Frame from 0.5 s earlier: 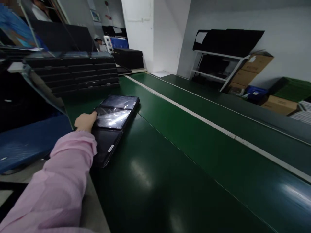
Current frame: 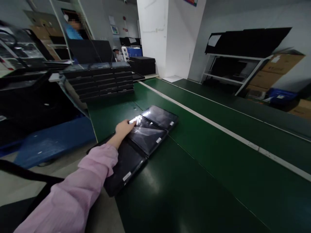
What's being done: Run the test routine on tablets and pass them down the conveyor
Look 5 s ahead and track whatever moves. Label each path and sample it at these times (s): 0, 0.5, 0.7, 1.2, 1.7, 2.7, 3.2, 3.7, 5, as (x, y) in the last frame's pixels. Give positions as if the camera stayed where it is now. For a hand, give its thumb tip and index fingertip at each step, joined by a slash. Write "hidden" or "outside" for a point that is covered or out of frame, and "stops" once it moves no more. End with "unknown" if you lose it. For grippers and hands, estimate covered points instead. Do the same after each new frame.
black tablet with loose plastic film: (145, 135) outside outside outside outside (228, 204) (228, 204) outside outside
black tablet: (121, 165) (170, 212) (179, 229) (188, 197) stops
black tablet: (161, 117) outside outside outside stops
left hand: (137, 121)/(132, 123) (249, 206)/(237, 195) (250, 185)/(253, 192) outside outside unknown

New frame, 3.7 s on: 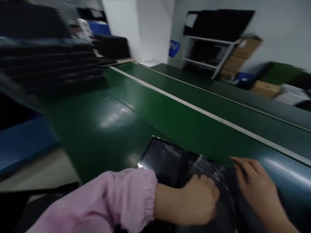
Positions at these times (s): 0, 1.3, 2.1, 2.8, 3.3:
black tablet with loose plastic film: (209, 194) (215, 217) (206, 213) (206, 213) (207, 216)
black tablet: (158, 172) (158, 172) (167, 195) (178, 199) (183, 203)
left hand: (219, 207)/(212, 194) (218, 195)/(210, 172) (195, 169)/(187, 152) (200, 166)/(189, 155) (222, 170)/(209, 165)
right hand: (240, 166)/(230, 162) (246, 168)/(235, 166) (301, 230)/(290, 213) (295, 223)/(287, 204) (247, 215)/(239, 195)

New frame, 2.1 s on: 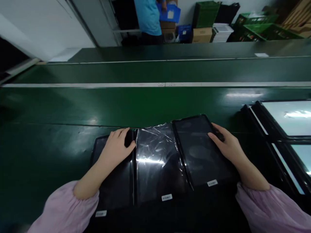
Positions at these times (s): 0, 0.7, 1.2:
black tablet: (113, 175) (118, 173) (120, 173)
left hand: (131, 139)/(128, 129) (135, 134)/(130, 130) (153, 126)/(151, 128)
right hand: (208, 132)/(208, 124) (207, 129)/(206, 120) (175, 146)/(174, 135)

